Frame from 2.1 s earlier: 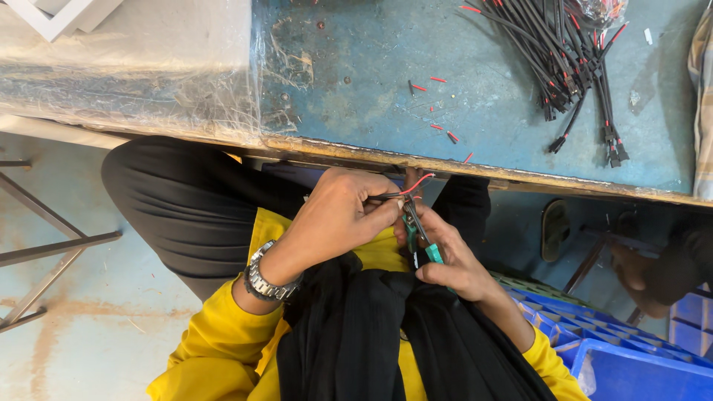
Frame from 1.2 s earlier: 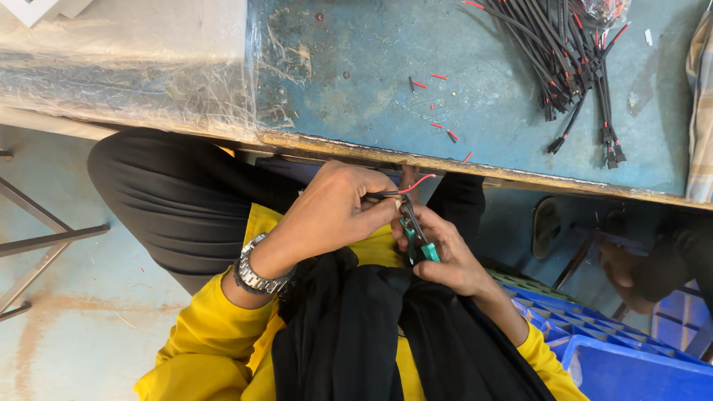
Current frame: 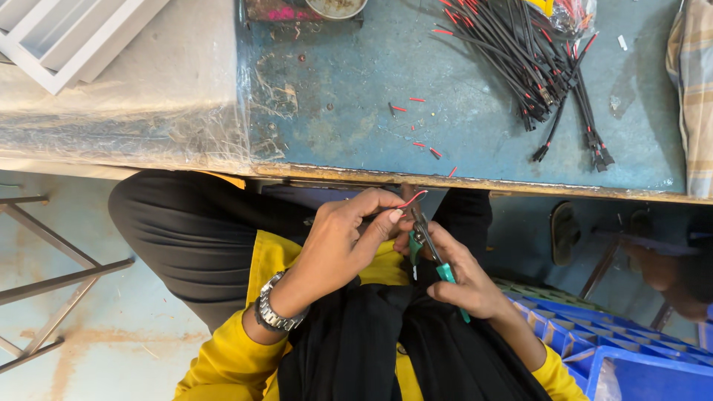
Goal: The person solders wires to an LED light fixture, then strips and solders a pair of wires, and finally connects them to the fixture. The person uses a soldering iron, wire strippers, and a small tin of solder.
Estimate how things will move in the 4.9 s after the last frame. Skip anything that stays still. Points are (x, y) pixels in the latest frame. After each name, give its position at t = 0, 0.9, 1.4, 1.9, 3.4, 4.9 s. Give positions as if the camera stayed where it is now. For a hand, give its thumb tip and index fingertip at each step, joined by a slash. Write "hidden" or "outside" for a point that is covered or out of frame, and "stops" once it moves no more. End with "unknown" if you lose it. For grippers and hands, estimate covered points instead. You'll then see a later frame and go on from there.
green-handled wire strippers: (429, 245) (436, 244) (450, 245) (452, 243) (423, 251) (420, 255)
black wire lead with red tips: (397, 208) (390, 213) (388, 220) (386, 222) (389, 226) (389, 231)
left hand: (396, 213)/(401, 204) (391, 211)/(395, 210) (395, 221)/(395, 218) (387, 227)/(404, 212) (400, 227)/(401, 220) (400, 232)/(403, 229)
right hand: (436, 293)/(401, 227) (445, 300)/(410, 232) (458, 303)/(415, 211) (456, 302)/(421, 210) (422, 287)/(405, 229) (424, 295)/(398, 235)

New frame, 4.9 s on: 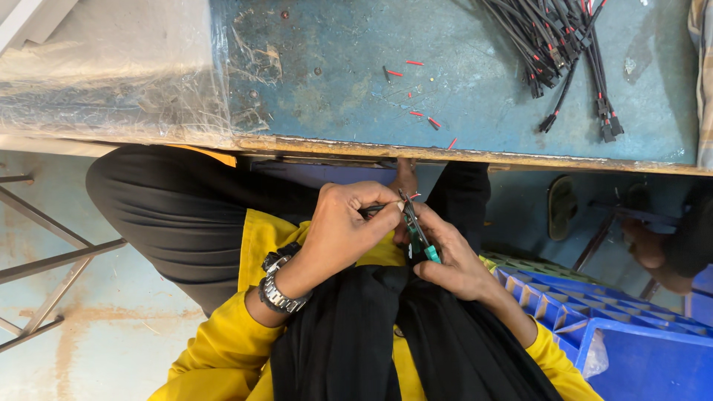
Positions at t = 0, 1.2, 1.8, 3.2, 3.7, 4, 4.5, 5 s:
green-handled wire strippers: (417, 231) (415, 228) (421, 228) (431, 230) (433, 244) (427, 241) (409, 222) (408, 222)
black wire lead with red tips: (384, 206) (383, 205) (383, 207) (361, 187) (368, 200) (352, 196) (330, 188) (340, 188)
left hand: (396, 207)/(399, 204) (395, 207)/(397, 206) (399, 208)/(398, 204) (374, 186)/(378, 189) (387, 208)/(388, 210) (376, 198)/(376, 196) (348, 191)/(349, 197) (369, 191)/(368, 189)
right hand: (420, 270)/(394, 210) (417, 268)/(391, 210) (426, 269)/(401, 204) (427, 249)/(407, 212) (431, 260)/(411, 224) (422, 262)/(406, 225) (411, 247)/(390, 193) (403, 240)/(391, 200)

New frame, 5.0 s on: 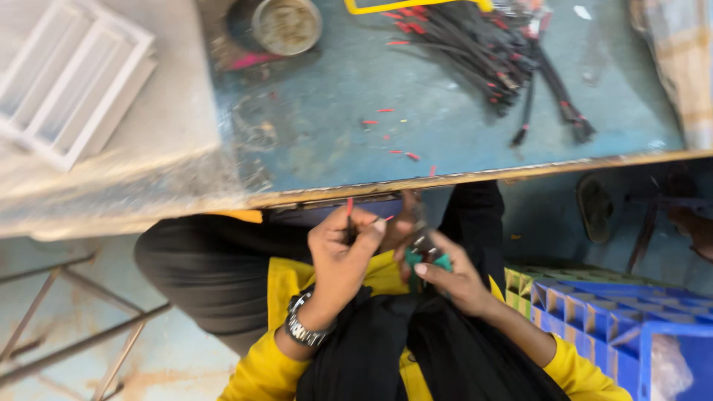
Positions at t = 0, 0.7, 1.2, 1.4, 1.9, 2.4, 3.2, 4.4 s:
green-handled wire strippers: (422, 247) (404, 228) (408, 235) (408, 234) (408, 235) (417, 246) (486, 248) (429, 264)
black wire lead with red tips: (351, 226) (344, 221) (346, 223) (344, 222) (345, 224) (361, 232) (355, 241) (393, 252)
left hand: (378, 224)/(377, 223) (378, 213)/(382, 208) (378, 218)/(382, 213) (378, 217)/(383, 212) (379, 220)/(384, 215) (395, 229)/(399, 223) (384, 236)/(385, 237) (397, 247)/(401, 233)
right hand: (419, 266)/(403, 229) (413, 269)/(379, 221) (412, 259)/(391, 215) (412, 257)/(390, 219) (411, 258)/(391, 227) (416, 270)/(406, 251) (481, 287)/(468, 237) (437, 295)/(407, 253)

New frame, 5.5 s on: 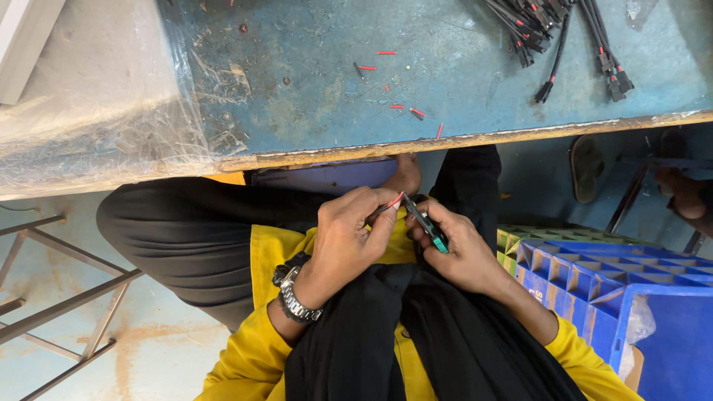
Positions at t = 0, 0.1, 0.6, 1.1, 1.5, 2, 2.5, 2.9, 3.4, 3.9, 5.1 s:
green-handled wire strippers: (424, 223) (425, 222) (510, 221) (480, 207) (467, 220) (470, 225) (460, 245) (464, 245) (466, 240) (424, 227) (423, 224)
black wire lead with red tips: (378, 212) (378, 211) (353, 233) (350, 208) (373, 194) (397, 212) (401, 212) (398, 213) stops
left hand: (390, 207)/(395, 196) (392, 206)/(395, 196) (379, 211)/(378, 209) (379, 211)/(381, 211) (378, 197)/(382, 190) (399, 214)/(403, 206) (406, 210)/(409, 201) stops
right hand: (431, 249)/(414, 225) (431, 248)/(415, 227) (487, 243)/(490, 193) (480, 232)/(462, 185) (470, 258)/(442, 210) (465, 262)/(437, 218) (464, 264)/(435, 225) (464, 265)/(437, 227) (462, 266)/(439, 222) (432, 266)/(401, 211) (425, 246)/(412, 223)

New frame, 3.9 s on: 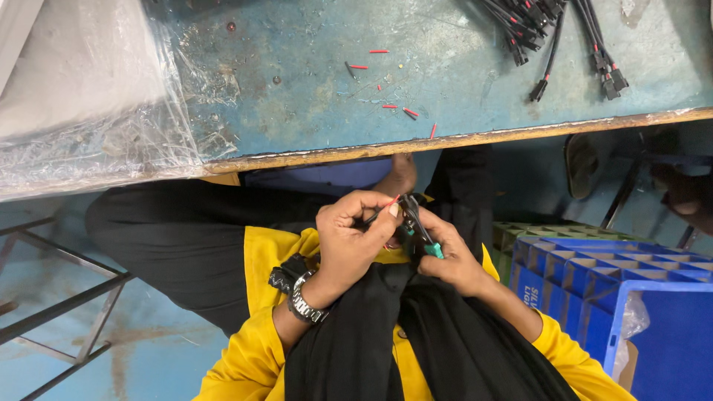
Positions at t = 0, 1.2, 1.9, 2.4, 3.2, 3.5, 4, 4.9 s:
green-handled wire strippers: (418, 226) (417, 223) (522, 216) (426, 231) (430, 226) (428, 224) (431, 223) (595, 203)
black wire lead with red tips: (384, 212) (386, 212) (379, 222) (384, 200) (393, 206) (395, 205) (395, 206) (349, 196)
left hand: (394, 207)/(395, 203) (395, 206)/(397, 199) (386, 210)/(387, 205) (388, 194)/(388, 185) (394, 211)/(398, 195) (393, 207)/(395, 199) (396, 208)/(397, 198) (351, 188)/(351, 179)
right hand: (426, 266)/(395, 210) (419, 245)/(406, 222) (513, 246)/(509, 202) (438, 269)/(401, 232) (440, 251)/(410, 212) (438, 247)/(412, 215) (439, 245)/(422, 224) (538, 234)/(559, 181)

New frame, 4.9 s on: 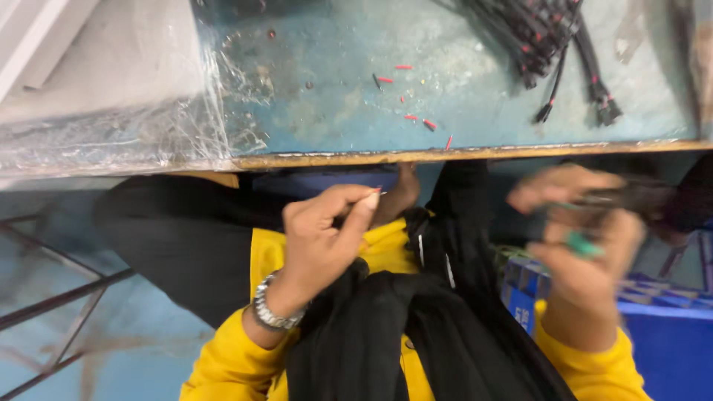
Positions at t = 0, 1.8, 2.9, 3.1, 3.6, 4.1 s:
green-handled wire strippers: (596, 217) hidden (402, 46) stops
black wire lead with red tips: (363, 202) (260, 198) (367, 216) stops
small round metal tin: hidden (413, 85) (417, 197) (415, 197) stops
left hand: (366, 193)/(366, 186) (261, 215)/(266, 205) (368, 224)/(367, 236) (368, 221)/(365, 235) (369, 220)/(364, 227) (369, 221)/(364, 225)
right hand: (540, 247)/(562, 197) (396, 125)/outside (401, 211)/(451, 195) (401, 210)/(447, 194) (397, 214)/(449, 181) (395, 215)/(446, 175)

